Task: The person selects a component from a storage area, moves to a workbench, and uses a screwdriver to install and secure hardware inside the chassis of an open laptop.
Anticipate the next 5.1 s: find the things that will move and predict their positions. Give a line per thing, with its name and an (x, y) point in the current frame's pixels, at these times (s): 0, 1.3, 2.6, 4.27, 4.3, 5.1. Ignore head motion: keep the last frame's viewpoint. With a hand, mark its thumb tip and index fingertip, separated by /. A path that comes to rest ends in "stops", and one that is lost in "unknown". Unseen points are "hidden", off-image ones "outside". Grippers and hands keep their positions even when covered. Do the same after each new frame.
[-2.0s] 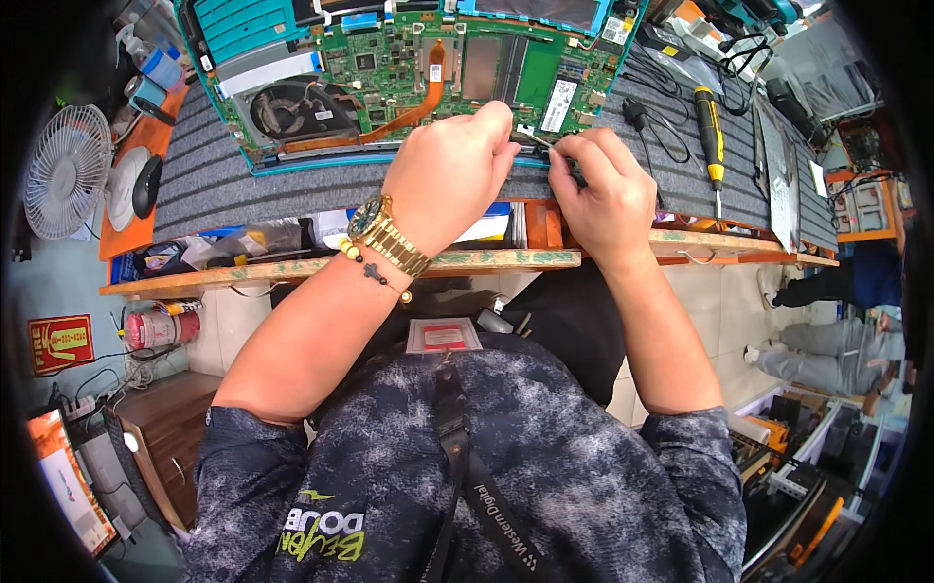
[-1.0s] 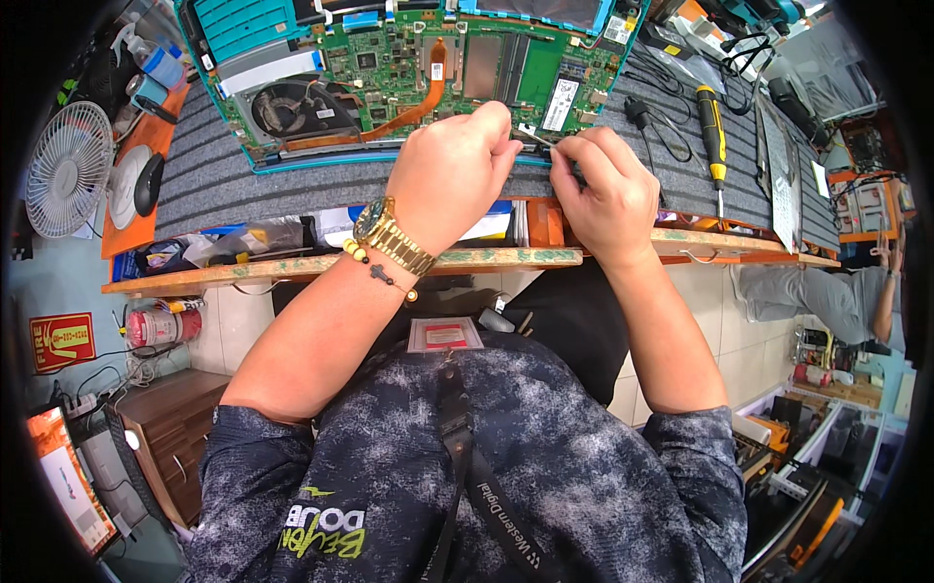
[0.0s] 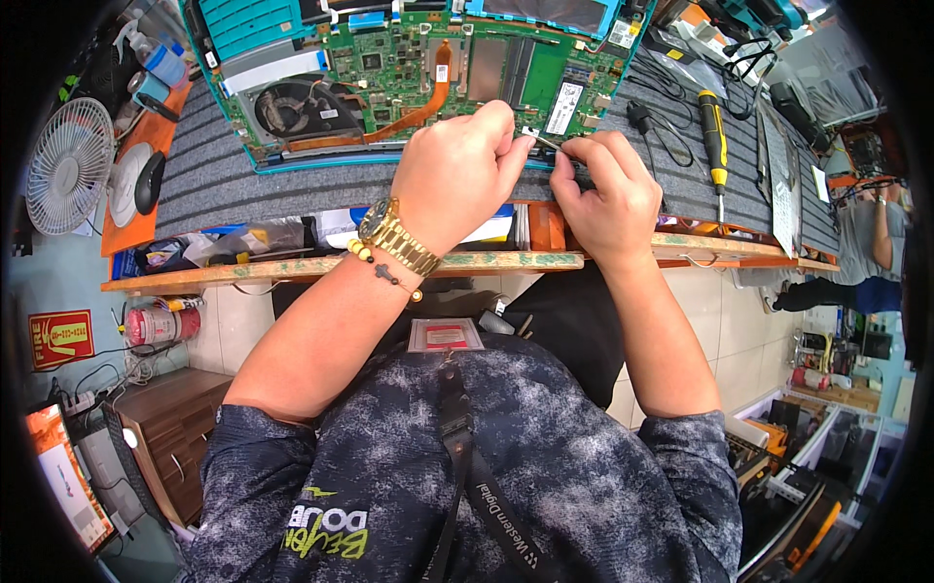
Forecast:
metal tweezers: (552, 144) (580, 165) (554, 184) stops
left hand: (534, 143)/(497, 150) (519, 156)/(521, 152) stops
right hand: (568, 158)/(574, 153) (576, 171)/(583, 162) (542, 159)/(540, 147) stops

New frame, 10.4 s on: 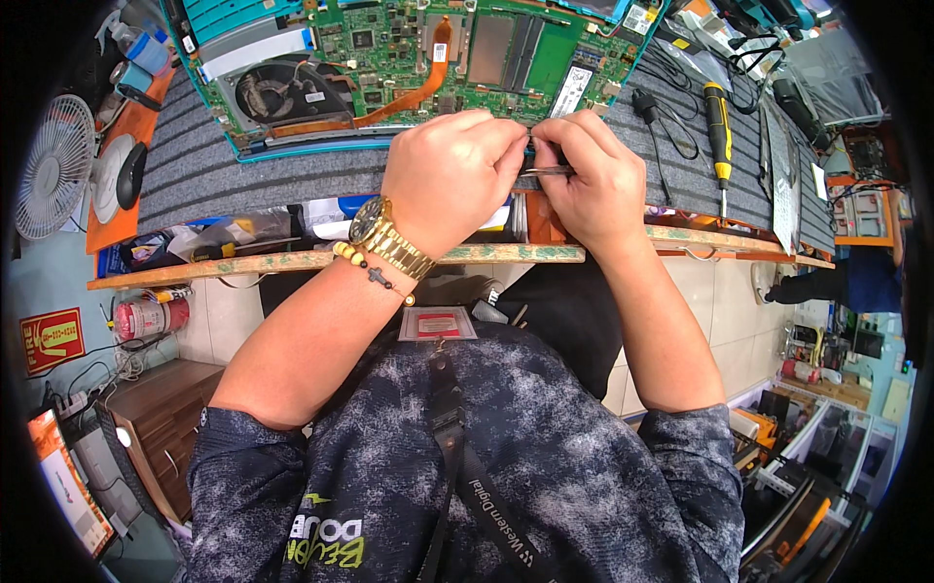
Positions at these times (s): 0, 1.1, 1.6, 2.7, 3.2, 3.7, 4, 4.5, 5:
metal tweezers: (555, 171) (551, 170) (555, 174) (579, 174) (578, 176) (640, 149) (682, 137) (688, 129) (698, 134)
left hand: (519, 143)/(519, 135) (522, 142)/(517, 140) (519, 144)/(518, 142) (523, 139)/(519, 132) (529, 143)/(524, 133) (549, 176)/(536, 178) (523, 551)/(583, 540) outside outside
right hand: (541, 143)/(543, 134) (542, 143)/(544, 131) (542, 144)/(546, 136) (572, 146)/(565, 125) (572, 152)/(567, 126) (636, 146)/(643, 114) (683, 137)/(694, 114) (687, 134)/(706, 110) (706, 144)/(708, 116)

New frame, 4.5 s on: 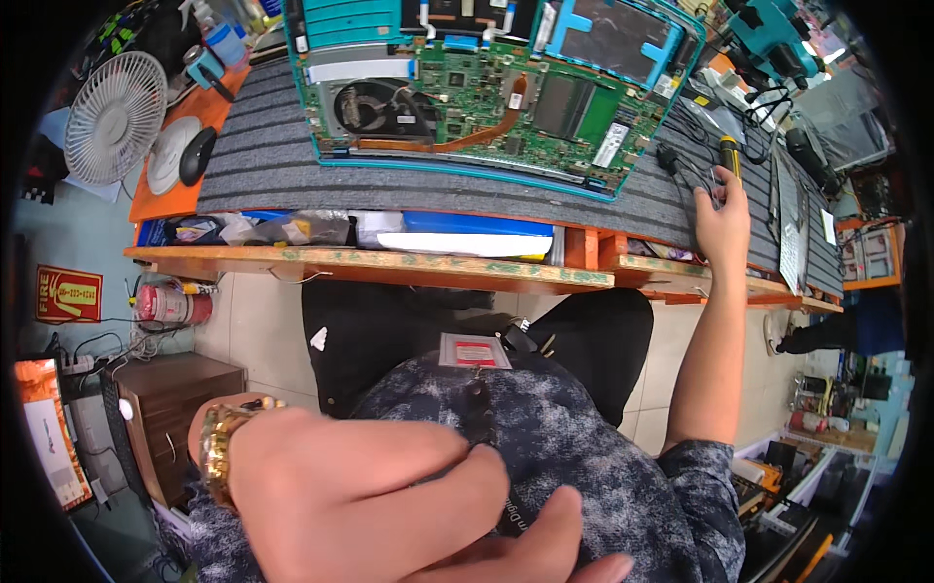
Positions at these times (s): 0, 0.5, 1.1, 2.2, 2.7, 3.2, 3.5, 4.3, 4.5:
teal laptop with exposed motherboard: (487, 73) (487, 73) (489, 72) (508, 102) (520, 103) (513, 87) (525, 87) outside outside
metal tweezers: (706, 185) (716, 191) hidden hidden hidden (765, 224) stops
left hand: (522, 517)/(559, 502) (374, 481)/(404, 462) (347, 162)/(325, 111) (396, 267)/(347, 227) (241, 11)/outside (536, 7)/(496, 17) (532, 11)/(478, 11) (304, 60)/(317, 77) (362, 115)/(368, 112)
right hand: (704, 189)/(722, 168) (721, 199)/(724, 175) (761, 210)/(762, 191) (718, 176)/(736, 180) (746, 173)/(770, 178) (606, 209)/(603, 196) (593, 209)/(587, 195) (725, 36)/outside outside

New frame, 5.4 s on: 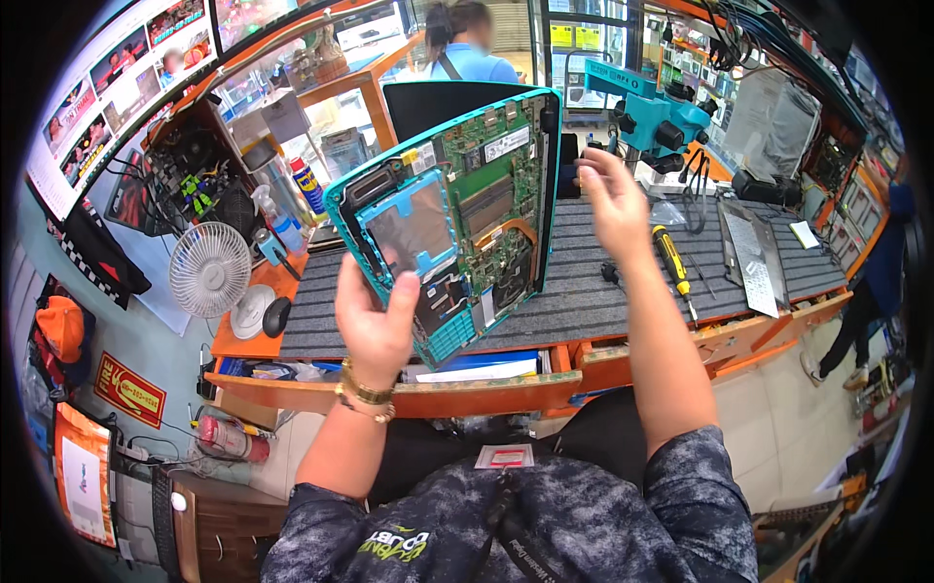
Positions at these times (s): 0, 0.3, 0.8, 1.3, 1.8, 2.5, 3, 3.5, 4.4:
yellow and black electric screwdriver: (671, 264) (671, 264) (675, 256) (730, 199) (707, 194) (678, 174) stops
left hand: (411, 281)/(385, 247) (419, 219)/(419, 200) (425, 224)/(413, 202) (389, 218)/(382, 144) (406, 241)/(397, 201) (410, 240)/(406, 210) (408, 242)/(405, 207) (408, 244)/(407, 208) (399, 208)/(353, 119)
right hand: (584, 171)/(586, 155) (662, 253)/(687, 234) (669, 267)/(687, 261) (714, 222)/(725, 188) (681, 202)/(706, 160) (648, 175)/(676, 140) stops

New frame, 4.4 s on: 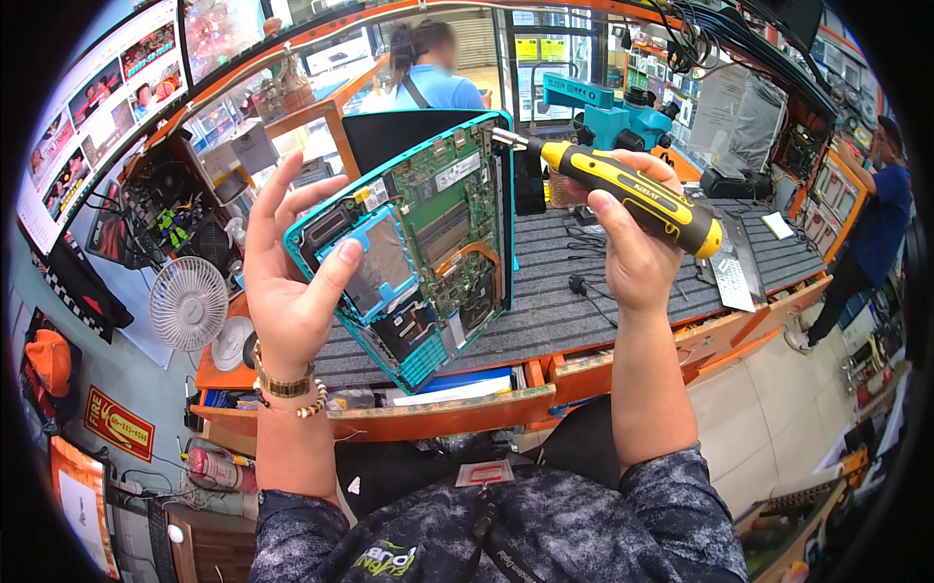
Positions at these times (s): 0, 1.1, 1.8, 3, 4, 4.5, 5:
yellow and black electric screwdriver: (620, 194) (626, 214) (609, 215) (610, 210) (604, 227) (567, 236) (613, 220)
left hand: (353, 245)/(306, 161) (376, 224)/(376, 207) (371, 239)/(367, 223) (370, 235)/(366, 221) (374, 227)/(385, 204) (371, 232)/(374, 218) (369, 227)/(370, 218)
right hand: (598, 194)/(626, 153) (610, 217)/(634, 181) (586, 217)/(614, 179) (588, 212)/(616, 175) (615, 245)/(620, 187) (577, 260)/(571, 195) (600, 221)/(623, 189)

